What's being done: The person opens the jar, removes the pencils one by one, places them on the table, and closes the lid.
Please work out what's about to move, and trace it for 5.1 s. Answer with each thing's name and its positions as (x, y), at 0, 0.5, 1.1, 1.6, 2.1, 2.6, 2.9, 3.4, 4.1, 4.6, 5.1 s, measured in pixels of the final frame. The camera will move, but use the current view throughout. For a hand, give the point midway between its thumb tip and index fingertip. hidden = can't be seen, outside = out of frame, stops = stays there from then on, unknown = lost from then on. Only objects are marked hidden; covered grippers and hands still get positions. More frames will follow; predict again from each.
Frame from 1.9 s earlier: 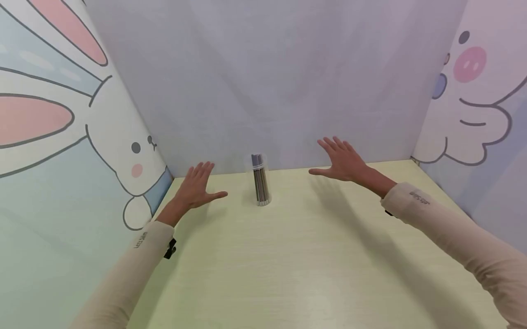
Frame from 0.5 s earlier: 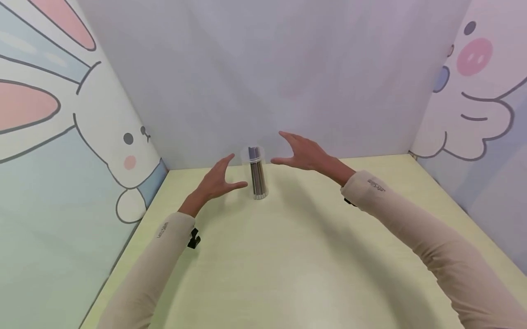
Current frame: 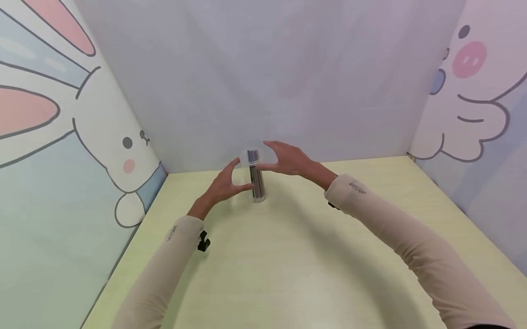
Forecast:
left hand: (245, 171) (251, 170) (256, 170) (255, 172) stops
right hand: (261, 154) (253, 155) (250, 156) (249, 157) (251, 155) (249, 158) stops

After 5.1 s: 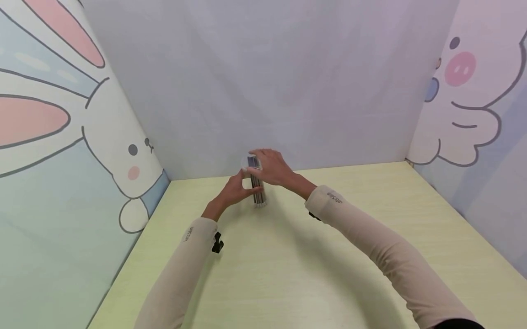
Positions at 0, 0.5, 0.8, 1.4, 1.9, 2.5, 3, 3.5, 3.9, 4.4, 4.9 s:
clear plastic jar lid: (252, 162) (253, 161) (253, 161) (253, 160) (262, 154) (278, 155) (280, 177) (280, 195) stops
right hand: (248, 161) (249, 162) (247, 161) (247, 161) (258, 154) (274, 155) (277, 178) (278, 196) (276, 200) (276, 200) (274, 188)

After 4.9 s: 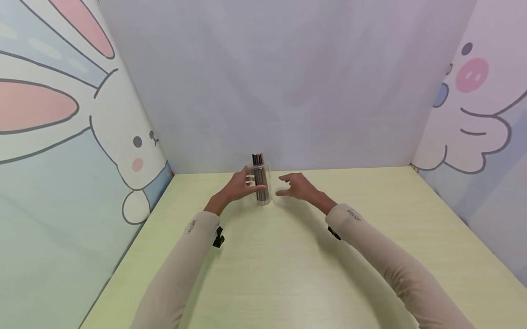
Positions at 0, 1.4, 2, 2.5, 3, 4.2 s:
right hand: (278, 187) (267, 152) (259, 155) (256, 158) (256, 159) (257, 146)

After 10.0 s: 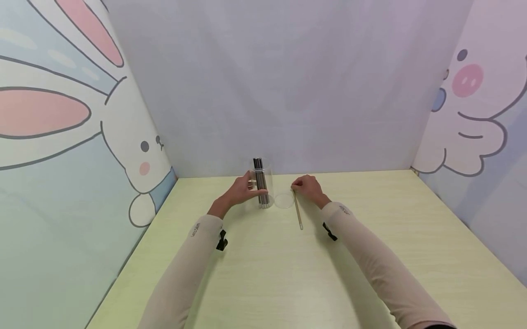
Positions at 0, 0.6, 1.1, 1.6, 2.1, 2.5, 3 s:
right hand: (293, 188) (289, 179) (284, 167) (279, 155) (269, 154) (261, 157) (259, 160)

